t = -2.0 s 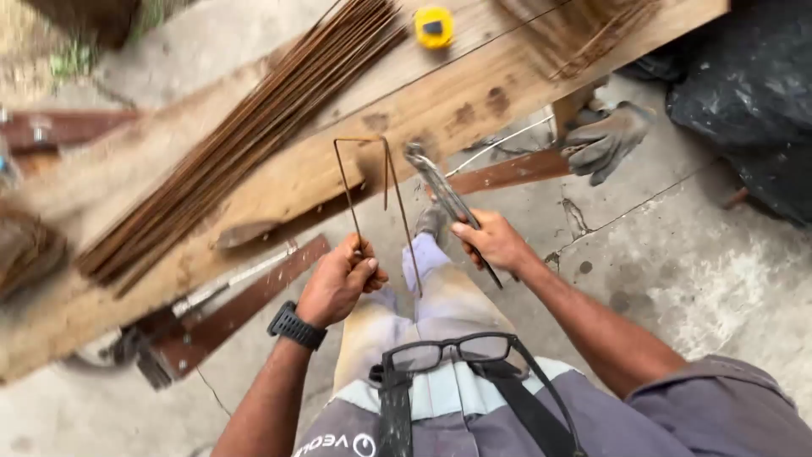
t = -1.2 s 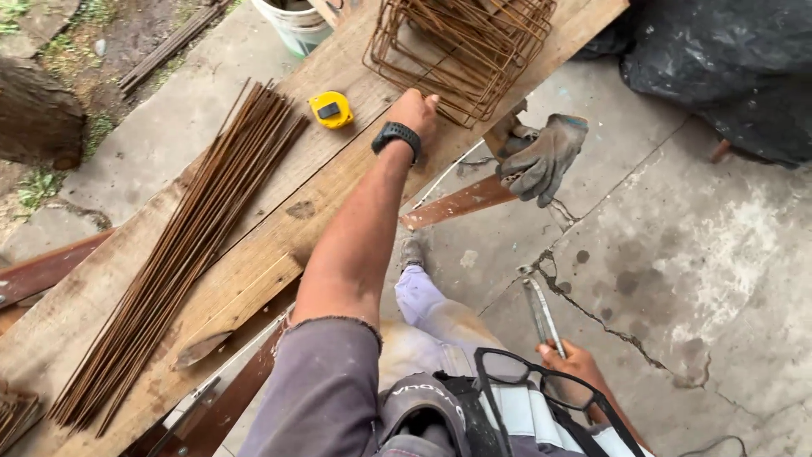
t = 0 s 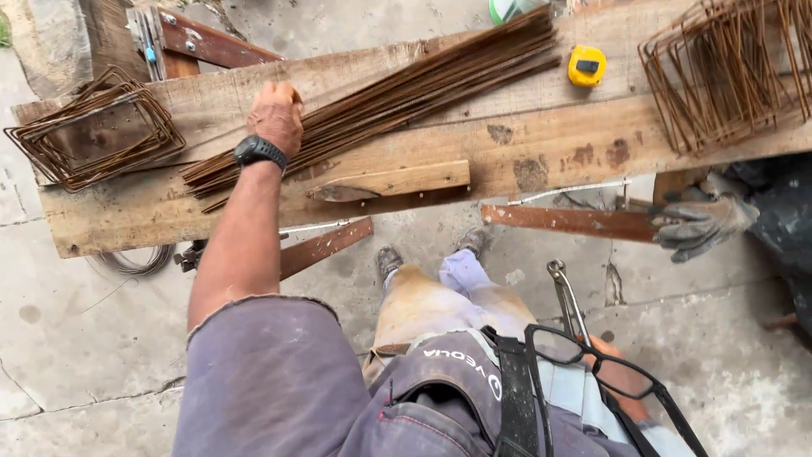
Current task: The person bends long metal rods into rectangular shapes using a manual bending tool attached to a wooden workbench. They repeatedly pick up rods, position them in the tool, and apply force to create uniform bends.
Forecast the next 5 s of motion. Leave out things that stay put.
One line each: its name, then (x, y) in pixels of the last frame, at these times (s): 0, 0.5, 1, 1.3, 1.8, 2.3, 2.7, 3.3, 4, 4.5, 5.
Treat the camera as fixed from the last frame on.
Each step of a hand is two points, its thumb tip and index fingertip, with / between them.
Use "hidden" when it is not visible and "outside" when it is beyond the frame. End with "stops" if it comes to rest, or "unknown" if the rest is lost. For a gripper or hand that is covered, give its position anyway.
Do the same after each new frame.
long steel pincers: (570, 308) (524, 311) (515, 254) (497, 146) (510, 162) stops
thin rusty metal rod: hidden (305, 167) (333, 178) (306, 169) (427, 132) (547, 166) (522, 196) (494, 213) (513, 231) (483, 195) (499, 176)
left hand: (292, 103)/(294, 106) (273, 192)/(262, 193) (307, 214)/(310, 219) (302, 174)/(314, 171) (397, 172)/(411, 169) (490, 238)/(500, 252) (469, 268)/(478, 282) (453, 275)/(466, 286) (441, 302)/(454, 313) (451, 232)/(465, 241) (485, 200)/(503, 217)
right hand: (581, 351)/(572, 344) (522, 342)/(521, 350) (499, 280)/(496, 305) (514, 189)/(523, 162) (535, 13)/(484, 22) outside (674, 53)/(672, 67) (625, 79)/(620, 84) unknown

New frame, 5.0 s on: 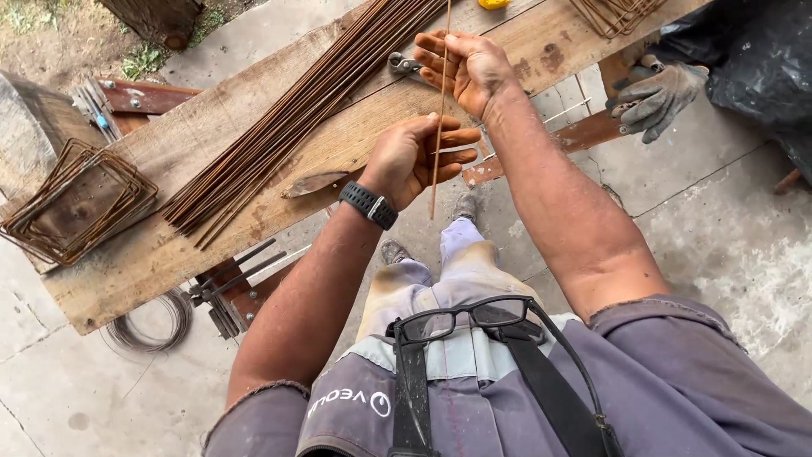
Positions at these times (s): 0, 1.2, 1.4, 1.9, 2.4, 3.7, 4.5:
long steel pincers: (412, 67) (412, 67) (412, 67) (412, 67) (412, 67) (478, 59) (481, 70)
thin rusty metal rod: (443, 95) (386, 129) (346, 170) (322, 191) (294, 210) (298, 215) (300, 219)
left hand: (436, 116)/(458, 126) (265, 256)/(272, 241) (212, 271)/(207, 276) (269, 222)/(258, 226) (307, 204)/(290, 213) (307, 214)/(288, 221) (303, 214)/(287, 224)
right hand: (447, 39)/(430, 35) (487, 22)/(489, 14) (456, 75)/(446, 86) (443, 128)/(447, 124) (448, 125)/(451, 107) (539, 128)/(521, 141) (522, 126)/(537, 145)

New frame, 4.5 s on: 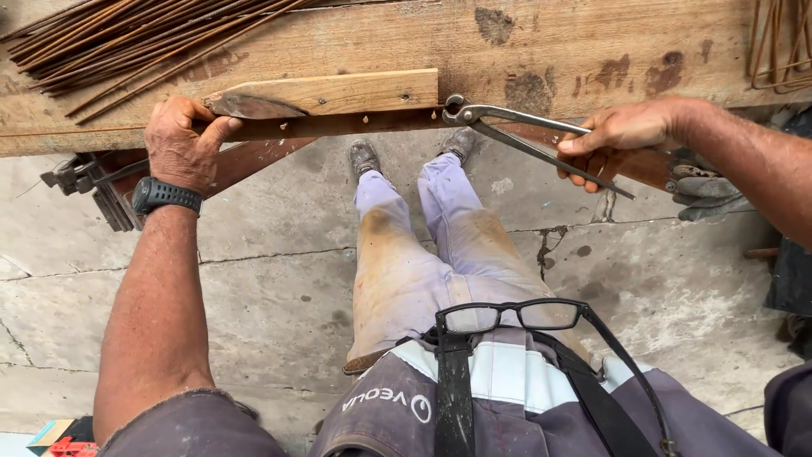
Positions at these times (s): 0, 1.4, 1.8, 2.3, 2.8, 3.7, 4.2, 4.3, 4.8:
long steel pincers: (533, 137) (385, 189) (391, 209) (421, 249) (472, 161) (528, 63) (532, 161) (524, 173) (526, 156)
thin rusty metal rod: (228, 123) (215, 110) (211, 110) (183, 131) (405, 130) (488, 100) (518, 99) (516, 99) (499, 106)
left hand: (235, 117)/(208, 126) (242, 109)/(211, 109) (240, 109)/(212, 109) (221, 100)/(242, 110) (230, 139)/(255, 136) (294, 116)/(303, 136) (291, 118)/(298, 141) (290, 119)/(299, 139) (285, 125)/(292, 144)
right hand: (558, 148)/(561, 179) (337, 205)/(346, 203) (366, 215)/(361, 206) (419, 235)/(419, 234) (509, 181)/(528, 180) (558, 96)/(577, 98) (572, 167)/(552, 161) (567, 174)/(540, 169) (565, 153)/(541, 161)

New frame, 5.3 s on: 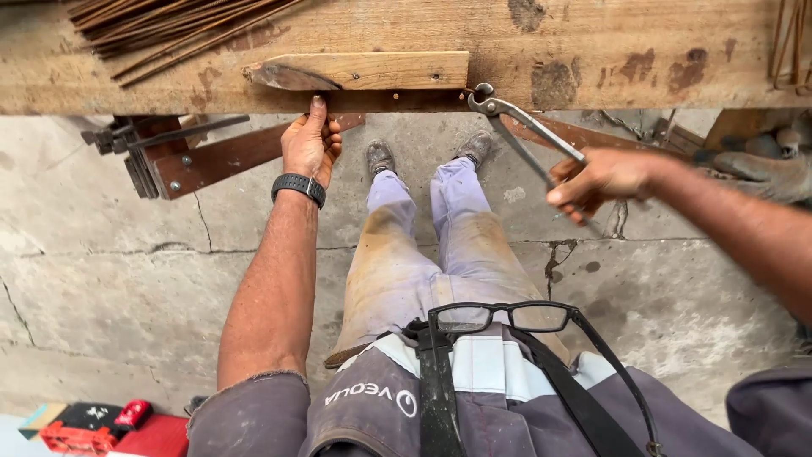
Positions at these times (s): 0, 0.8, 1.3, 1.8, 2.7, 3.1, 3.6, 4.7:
long steel pincers: (535, 142) (435, 172) (427, 166) (496, 195) (502, 184) (517, 188) (549, 146) (537, 46)
thin rusty metal rod: (514, 108) (465, 151) (459, 146) (465, 147) (471, 148) (474, 151) (470, 110) (489, 85)
left hand: (320, 97)/(324, 119) (323, 87)/(338, 113) (325, 86)/(341, 112) (327, 87)/(342, 112) (324, 92)/(341, 113) (330, 98)/(340, 113) (337, 157)/(335, 149) (398, 109)/(408, 125)
right hand: (551, 201)/(559, 204) (392, 202)/(399, 201) (378, 190)/(385, 190) (471, 224)/(465, 220) (469, 202)/(469, 208) (479, 208)/(480, 213) (523, 204)/(523, 213) (524, 83)/(550, 80)

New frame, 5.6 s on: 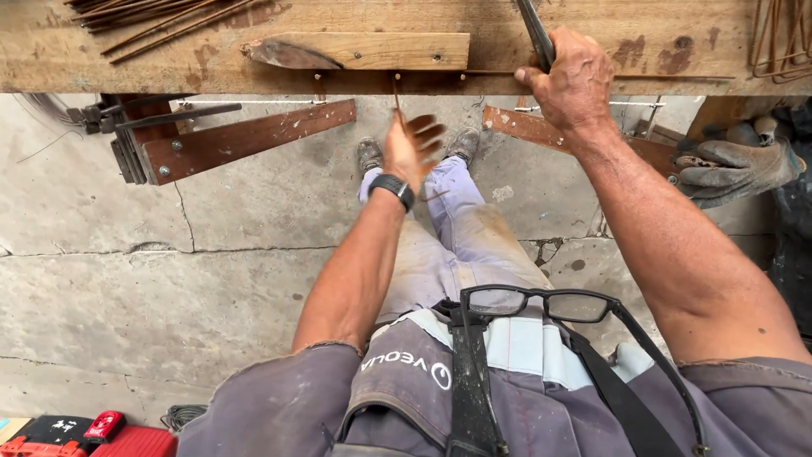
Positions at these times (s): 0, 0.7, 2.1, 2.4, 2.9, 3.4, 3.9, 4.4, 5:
long steel pincers: (538, 36) (560, 91) (527, 131) (475, 161) (433, 156) (427, 153) (516, 157) (499, 154) (536, 135)
thin rusty metal rod: (488, 75) (480, 73) (443, 103) (443, 107) (432, 130) (430, 137) (433, 154) (429, 146) (451, 144)
left hand: (391, 111)/(436, 118) (391, 78)/(409, 104) (391, 80)/(410, 107) (395, 79)/(413, 107) (395, 76)/(412, 111) (396, 77)/(412, 114) (395, 77)/(413, 119) (396, 91)/(404, 135) (412, 100)/(419, 121)
right hand: (517, 73)/(550, 64) (580, 119)/(568, 123) (554, 200)/(556, 198) (448, 228)/(458, 227) (384, 204)/(388, 203) (381, 196)/(379, 191) (473, 196)/(469, 192) (454, 185)/(454, 192) (493, 187)/(495, 195)

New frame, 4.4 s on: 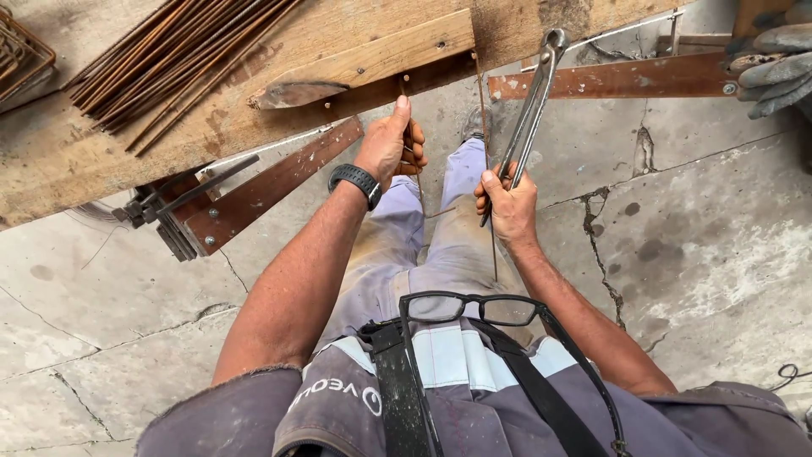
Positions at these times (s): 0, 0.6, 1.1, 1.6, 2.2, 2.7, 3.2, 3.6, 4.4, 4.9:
long steel pincers: (525, 124) (565, 93) (603, 20) outside outside outside (588, 79) (582, 76) (554, 92) (474, 147)
thin rusty metal rod: (450, 140) (476, 131) (476, 77) (414, 108) (420, 108) (413, 113) (421, 113) (418, 117) stops
left hand: (403, 95)/(422, 137) (422, 100)/(435, 118) (420, 91)/(414, 83) (317, 118)/(346, 143) (326, 112)/(351, 142) (325, 111)/(361, 135) (322, 110)/(358, 141) (321, 112)/(357, 144) (320, 112)/(358, 144) (320, 107)/(360, 137)
right hand: (487, 171)/(488, 178) (533, 162)/(538, 169) (596, 104)/(595, 118) (497, 50)/(501, 39) (480, 38)/(496, 29) (541, 69)/(558, 49) (646, 96)/(608, 99) (638, 85)/(602, 98) (601, 142)/(621, 153) (452, 213)/(452, 218)

